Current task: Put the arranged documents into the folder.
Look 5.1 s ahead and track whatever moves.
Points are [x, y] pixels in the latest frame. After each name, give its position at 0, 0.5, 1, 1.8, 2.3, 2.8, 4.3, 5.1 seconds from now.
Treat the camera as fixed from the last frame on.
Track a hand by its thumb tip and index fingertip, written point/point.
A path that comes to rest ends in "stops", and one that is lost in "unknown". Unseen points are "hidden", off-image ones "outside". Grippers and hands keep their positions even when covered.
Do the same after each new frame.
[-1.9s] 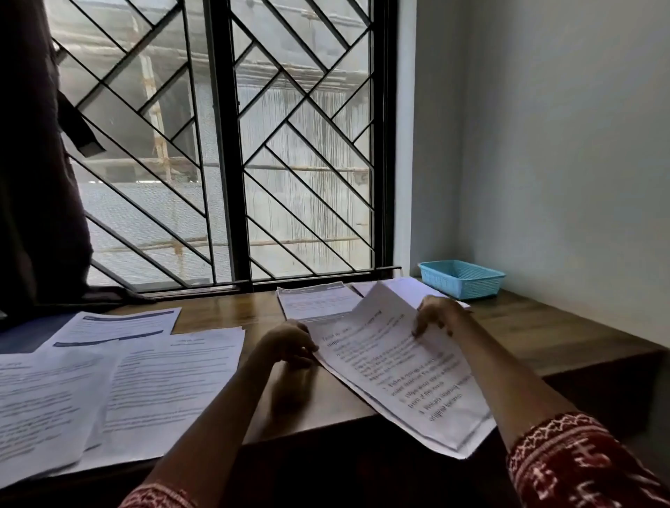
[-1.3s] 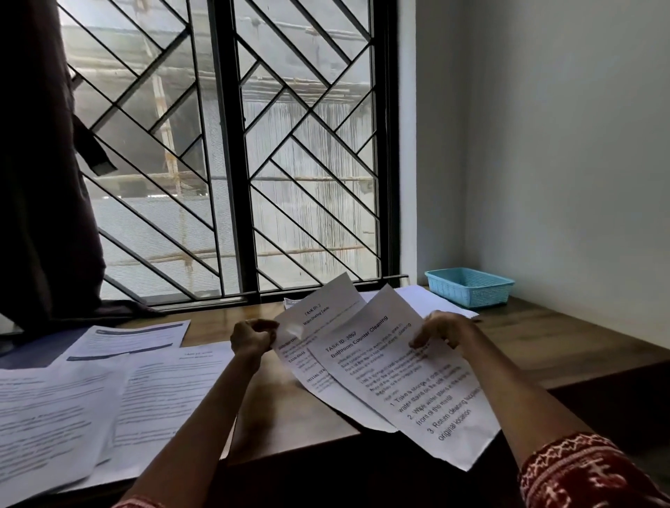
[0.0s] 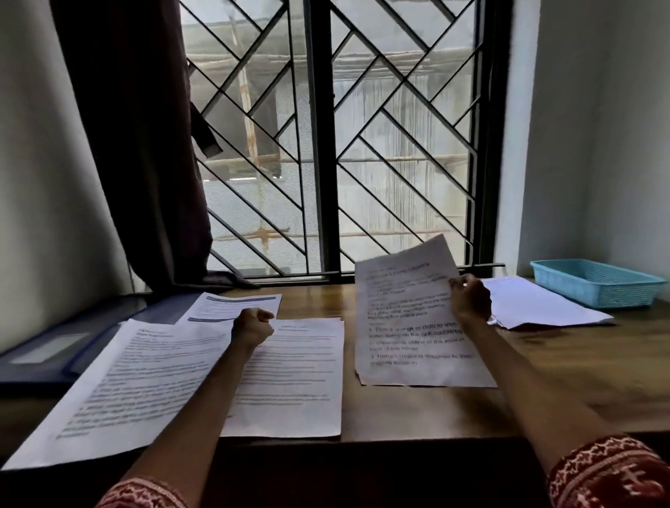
white printed sheets with numbered list: [414, 317] [396, 324] [388, 315] [388, 317] [388, 312] [389, 297] [337, 251] [329, 294]
white sheet with small print: [285, 375] [285, 375] [285, 375] [285, 375] [293, 364] [307, 325] [332, 334] [324, 416]
white Desk Organization printed sheets: [124, 385] [124, 385] [124, 385] [124, 385] [124, 385] [124, 385] [124, 385] [173, 386]
left hand: [271, 330]/[270, 319] [303, 339]/[280, 319] [285, 327]/[266, 320] [279, 322]/[258, 321] [271, 325]/[260, 305] [264, 295]/[248, 291] [296, 220]/[286, 195] [189, 336]/[181, 327]
right hand: [455, 279]/[457, 285] [440, 294]/[438, 294] [431, 286]/[430, 288] [429, 286]/[427, 290] [433, 284]/[429, 287] [436, 281]/[431, 281] [371, 236]/[377, 235] [369, 275]/[370, 266]

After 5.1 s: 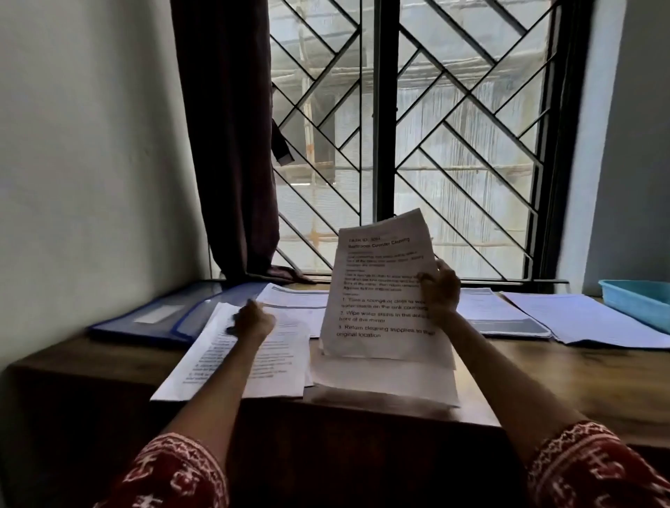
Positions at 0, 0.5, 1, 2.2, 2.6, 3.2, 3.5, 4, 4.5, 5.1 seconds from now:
white printed sheets with numbered list: [384, 291] [380, 317] [388, 293] hidden hidden hidden hidden hidden hidden hidden
white sheet with small print: [382, 381] [387, 394] [373, 385] hidden hidden hidden hidden hidden hidden hidden
white Desk Organization printed sheets: [246, 356] [260, 347] [314, 286] [411, 266] [404, 273] [387, 308] [386, 301] [394, 302] [382, 302] [382, 302]
dark-banded sheets headed 2701: [494, 313] [494, 313] [494, 313] [494, 313] [494, 313] [494, 313] [494, 313] [494, 313] [487, 292] [480, 294]
left hand: [265, 315]/[257, 307] [226, 324]/[200, 308] [301, 278]/[299, 284] [363, 255]/[356, 255] [368, 273]/[355, 272] [350, 313]/[342, 305] [350, 304]/[342, 298] [352, 305]/[352, 291] [445, 311]/[438, 306] [442, 313]/[434, 314]
right hand: [423, 277]/[424, 269] [422, 305]/[420, 297] [417, 287]/[419, 282] [442, 256]/[447, 250] [446, 289]/[444, 275] [417, 320]/[414, 311] [409, 315]/[412, 308] [413, 304]/[408, 295] [504, 300]/[514, 296] [501, 311]/[516, 308]

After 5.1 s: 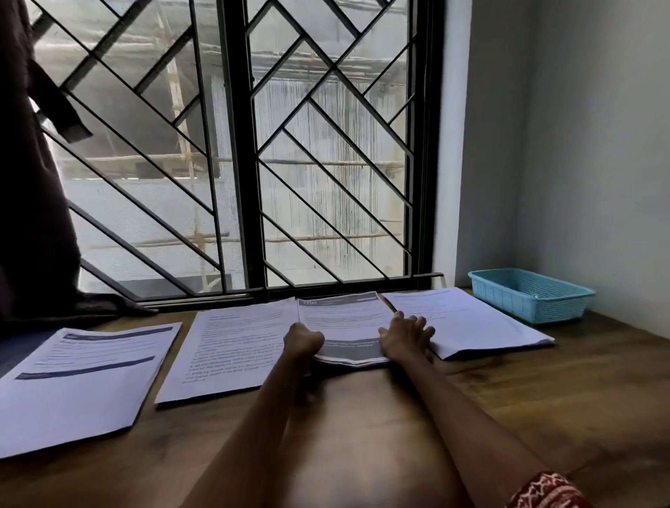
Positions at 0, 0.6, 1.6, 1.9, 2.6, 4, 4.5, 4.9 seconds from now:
dark-banded sheets headed 2701: [349, 329] [356, 325] [339, 259] [326, 311] [305, 360] [322, 355] [330, 338] [311, 314]
stack of dark-banded documents: hidden hidden hidden hidden hidden [273, 443] [339, 409] [339, 409]
left hand: [316, 340]/[308, 341] [335, 343]/[318, 324] [283, 299]/[270, 275] [260, 274]/[245, 258] [240, 312]/[233, 304] [259, 347]/[248, 335] [264, 332]/[233, 318] [267, 321]/[254, 325]
right hand: [383, 325]/[398, 317] [395, 307]/[400, 291] [398, 304]/[394, 288] [371, 283]/[377, 270] [360, 308]/[368, 295] [388, 296]/[384, 299] [366, 312]/[382, 287] [364, 291]/[363, 286]

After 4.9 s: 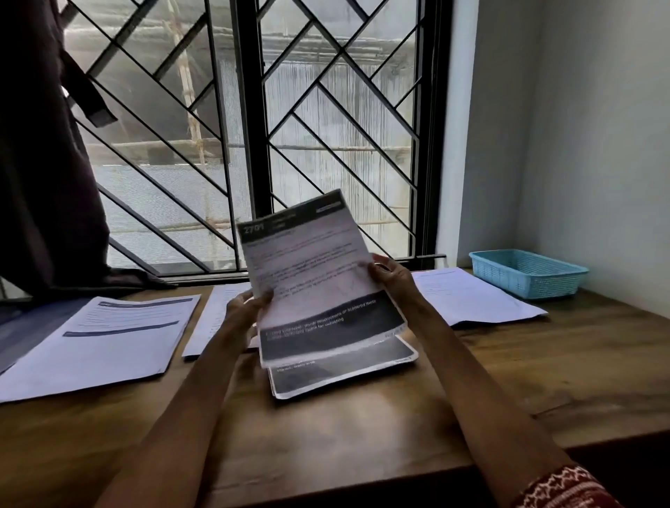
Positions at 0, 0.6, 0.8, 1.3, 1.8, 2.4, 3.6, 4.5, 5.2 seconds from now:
dark-banded sheets headed 2701: [317, 281] [293, 315] [302, 310] [300, 308] [266, 332] [231, 349] stops
stack of dark-banded documents: [340, 367] [340, 367] [340, 367] [340, 367] [352, 338] [353, 347] [345, 338] [344, 337] [340, 343]
left hand: [278, 290]/[267, 295] [254, 310]/[244, 306] [258, 304]/[251, 302] [253, 307]/[243, 302] [210, 325]/[192, 314] [329, 295]/[320, 298] [330, 322]/[331, 326] [327, 321]/[324, 322] [328, 323]/[328, 328]
right hand: [366, 264]/[366, 260] [377, 302]/[381, 302] [379, 273]/[383, 276] [369, 287]/[370, 293] [371, 320]/[374, 313] [348, 280]/[339, 305] [358, 312]/[365, 308] [354, 312]/[358, 308] [331, 324]/[336, 310]

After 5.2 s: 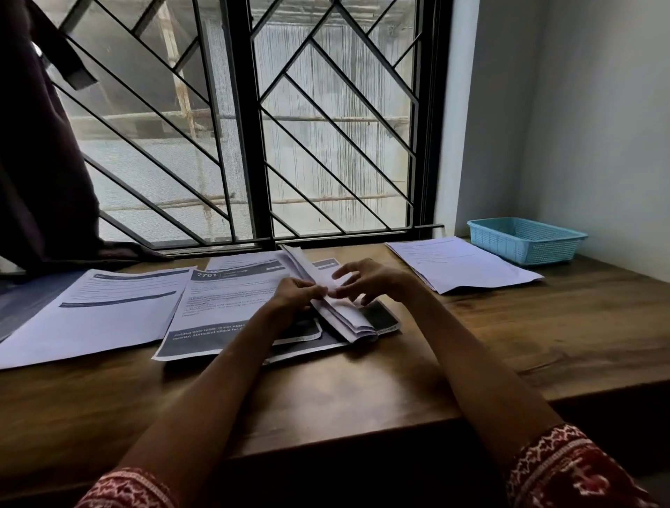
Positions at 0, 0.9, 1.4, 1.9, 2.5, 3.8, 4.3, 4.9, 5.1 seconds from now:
stack of dark-banded documents: [337, 309] [338, 301] [337, 302] [333, 306] [331, 301] [322, 309] [352, 305] [339, 313] [339, 313]
single dark-banded sheet: hidden hidden hidden hidden hidden [343, 260] [395, 161] [376, 205] [371, 217]
left hand: [325, 290]/[325, 295] [324, 290]/[319, 289] [321, 291]/[299, 266] [333, 281]/[328, 288] [327, 278]/[317, 289] [308, 280]/[307, 266] [353, 251]/[306, 245] [306, 315]/[310, 298] [328, 324]/[318, 306]
right hand: [328, 290]/[333, 277] [354, 276]/[351, 269] [356, 280]/[362, 280] [341, 288]/[330, 271] [341, 259]/[346, 269] [365, 260]/[367, 258] [456, 169]/[451, 170] [429, 205]/[426, 207] [422, 219]/[421, 219]

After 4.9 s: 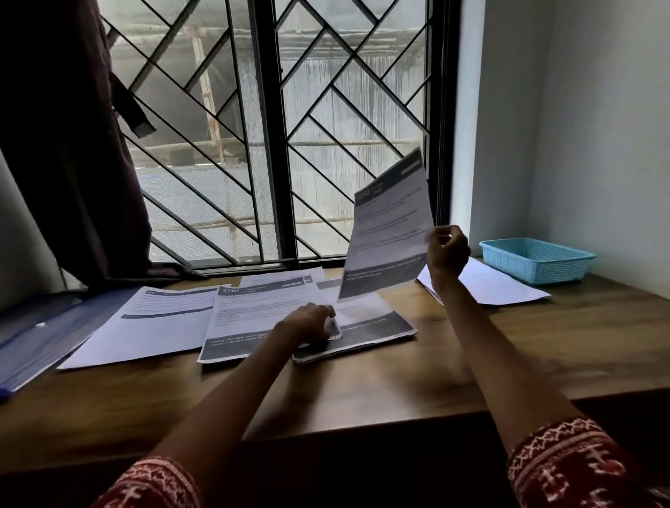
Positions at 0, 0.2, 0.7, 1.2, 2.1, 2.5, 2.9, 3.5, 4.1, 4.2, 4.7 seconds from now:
single dark-banded sheet: [389, 230] [385, 241] [390, 248] [369, 269] hidden hidden hidden hidden hidden hidden hidden
left hand: [329, 328]/[332, 313] [347, 336]/[338, 320] [336, 331]/[325, 323] [302, 306]/[296, 318] [315, 336]/[307, 325] [360, 331]/[349, 316] [390, 323]/[373, 315] [371, 306]/[362, 312] [394, 328]/[382, 306] [393, 325]/[380, 306] [389, 319]/[375, 311]
right hand: [436, 231]/[434, 232] [431, 242]/[430, 243] [436, 245]/[435, 247] [409, 258]/[412, 257] [359, 274]/[355, 279] [380, 286]/[381, 289] [383, 283]/[383, 287] [392, 288]/[395, 299] [393, 302]/[395, 303] [394, 308]/[395, 304] [409, 316]/[402, 309]

